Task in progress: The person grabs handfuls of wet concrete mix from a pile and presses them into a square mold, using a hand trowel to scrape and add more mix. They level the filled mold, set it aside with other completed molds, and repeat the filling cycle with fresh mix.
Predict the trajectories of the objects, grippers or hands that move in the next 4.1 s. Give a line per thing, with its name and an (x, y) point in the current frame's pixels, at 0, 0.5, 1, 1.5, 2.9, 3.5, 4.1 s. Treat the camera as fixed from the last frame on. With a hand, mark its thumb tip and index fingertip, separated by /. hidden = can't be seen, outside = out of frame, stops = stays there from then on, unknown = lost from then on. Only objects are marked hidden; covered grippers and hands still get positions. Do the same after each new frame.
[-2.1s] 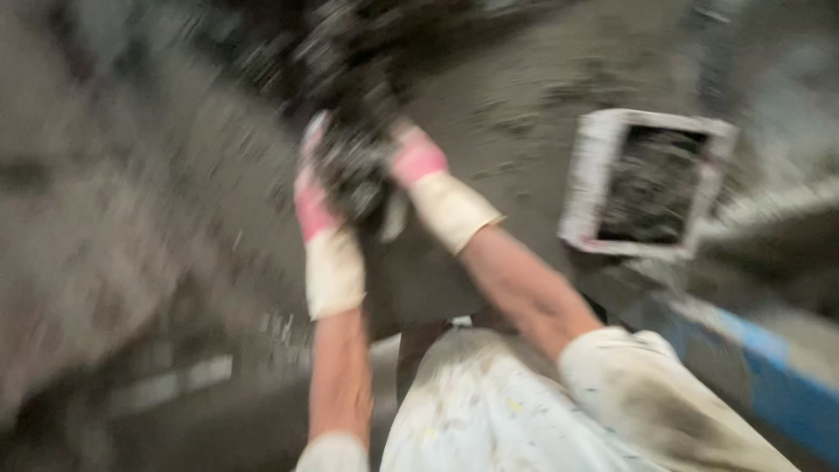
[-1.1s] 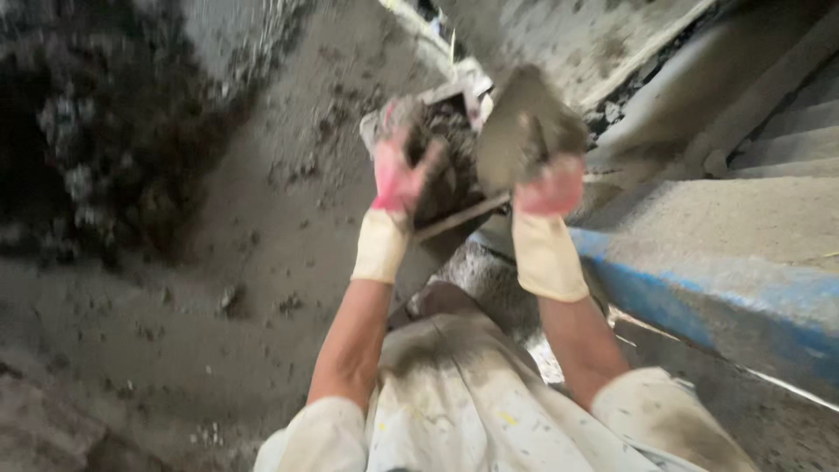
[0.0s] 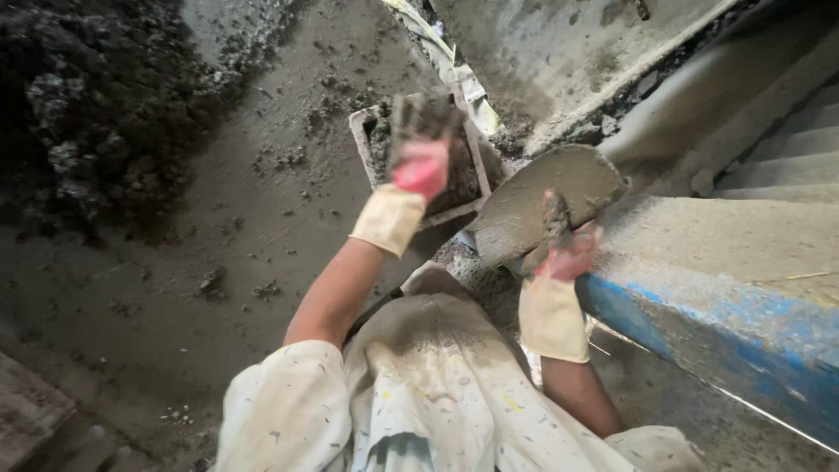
metal hand trowel: (548, 203) (487, 142) (382, 161) (438, 254) (450, 216) (430, 130) (203, 184)
left hand: (445, 147)/(447, 125) (407, 141)/(409, 124) (309, 153)/(318, 135) (392, 254)/(369, 203) (245, 367)/(252, 357) (254, 285)/(201, 271) (155, 307)/(167, 284)
right hand: (543, 206)/(579, 203) (483, 124)/(505, 108) (380, 170)/(386, 162) (449, 245)/(455, 224) (454, 191)/(457, 183) (411, 127)/(415, 133) (248, 194)/(234, 190)

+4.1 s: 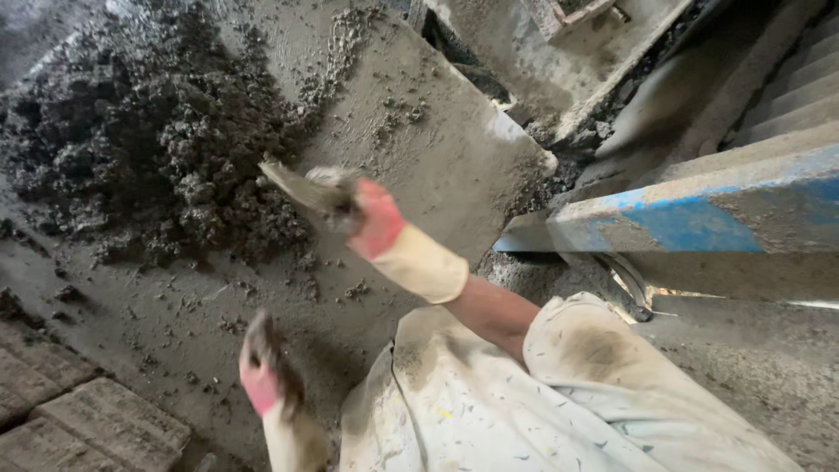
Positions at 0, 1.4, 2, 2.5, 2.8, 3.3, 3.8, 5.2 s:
metal hand trowel: (308, 193) (474, 178) (475, 156) (373, 228) (330, 221) (289, 247) (286, 250) (448, 185)
square mold with red interior: hidden outside (414, 149) (436, 148) stops
left hand: (260, 326)/(263, 308) outside (399, 201)/(380, 197) (262, 326)/(246, 326) (150, 283)/(127, 287) (70, 243)/(48, 215) (69, 241)/(56, 212) (340, 145)/(330, 130)
right hand: (348, 196)/(331, 197) (478, 187)/(495, 177) (468, 171)/(483, 144) (370, 228)/(386, 200) (325, 216)/(339, 188) (270, 218)/(270, 193) (257, 220)/(260, 195) (436, 152)/(434, 128)

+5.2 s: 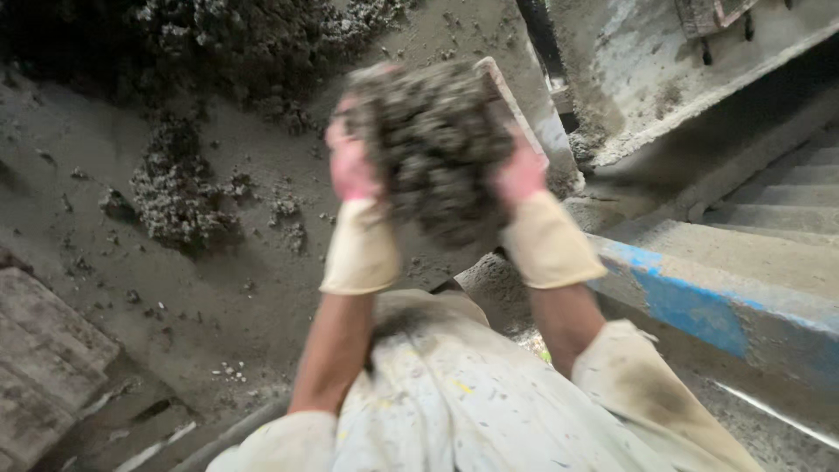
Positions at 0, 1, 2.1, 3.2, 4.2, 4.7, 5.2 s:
metal hand trowel: (478, 184) outside (309, 110) (484, 183) (570, 166) (579, 167) (552, 188)
left hand: (385, 102)/(375, 73) (148, 259)/(105, 268) (130, 170)/(111, 139) (373, 169)/(394, 112) (506, 111)/(497, 80) (516, 156)/(522, 125) (397, 160)/(393, 133)
right hand: (480, 142)/(488, 112) outside (330, 131)/(329, 90) (472, 180)/(481, 141) (577, 172)/(598, 167) (585, 174)/(601, 165) (563, 194)/(578, 182)

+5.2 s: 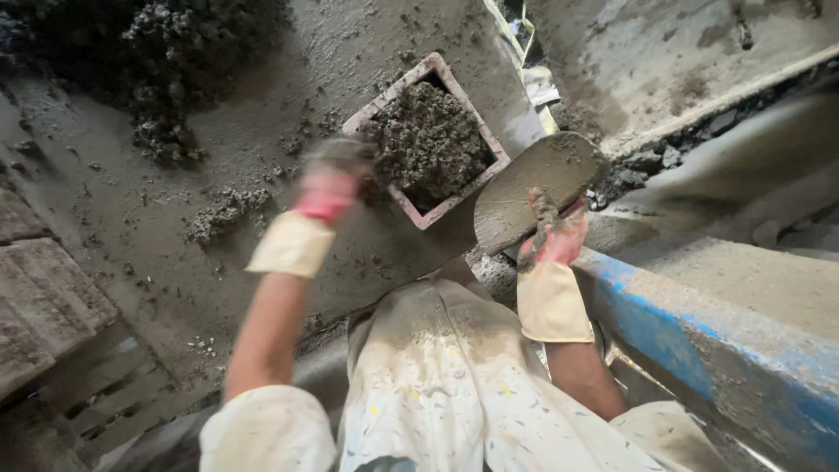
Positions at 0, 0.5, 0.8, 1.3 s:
metal hand trowel: (537, 190) (558, 206) (552, 250) (527, 262)
left hand: (354, 155)/(352, 129) (484, 133)/(459, 78) (495, 195)/(496, 140) (422, 192)/(403, 149)
right hand: (546, 196)/(570, 184) (559, 212)/(587, 199) (559, 254)/(587, 243) (531, 263)/(552, 253)

